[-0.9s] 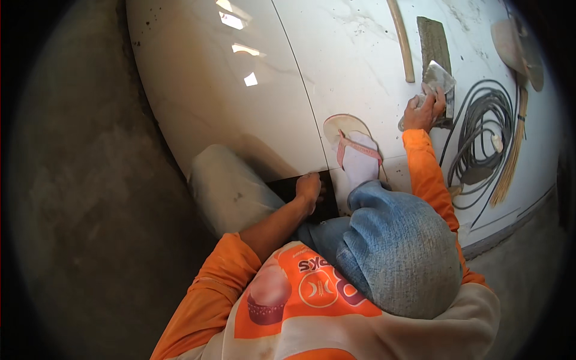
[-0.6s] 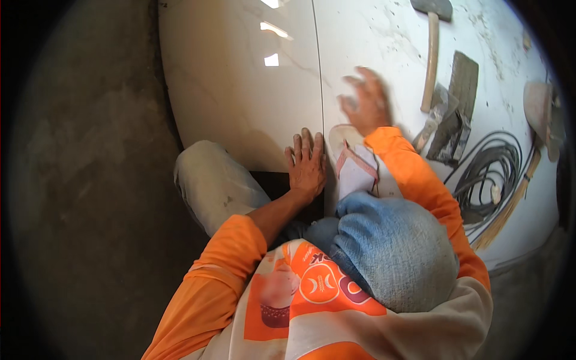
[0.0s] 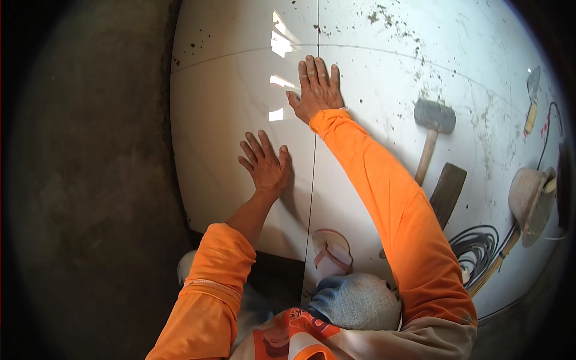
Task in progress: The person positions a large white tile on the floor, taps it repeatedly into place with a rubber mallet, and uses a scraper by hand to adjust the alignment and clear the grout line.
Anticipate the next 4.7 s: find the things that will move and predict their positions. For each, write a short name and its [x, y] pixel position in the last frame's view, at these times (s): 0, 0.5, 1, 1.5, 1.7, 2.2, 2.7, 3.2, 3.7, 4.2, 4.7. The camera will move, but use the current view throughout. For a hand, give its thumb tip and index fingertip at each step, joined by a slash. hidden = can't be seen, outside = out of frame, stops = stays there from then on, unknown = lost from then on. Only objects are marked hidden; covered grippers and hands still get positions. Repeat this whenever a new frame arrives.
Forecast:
large white marble-look tile: [241, 153] [241, 153] [241, 153] [241, 153] [241, 153] [241, 153] [241, 153] [241, 167] [242, 153] [240, 155] [237, 156]
left hand: [283, 150]/[259, 135] [249, 79]/[227, 63] [200, 78]/[184, 68] [305, 162]/[296, 134] [327, 202]/[326, 176] [303, 249]/[301, 238] [290, 252]/[299, 255] [294, 255]/[295, 256] [296, 259]/[296, 252] [289, 255]/[288, 253] [289, 258]/[286, 260]
right hand: [290, 95]/[302, 65] [299, 83]/[317, 56] [305, 83]/[320, 56] [343, 100]/[353, 80] [377, 153]/[386, 140] [293, 170]/[309, 145] [305, 157]/[317, 135] [304, 159]/[315, 137] [303, 160]/[315, 140] [301, 163]/[313, 141] [303, 159]/[321, 138]

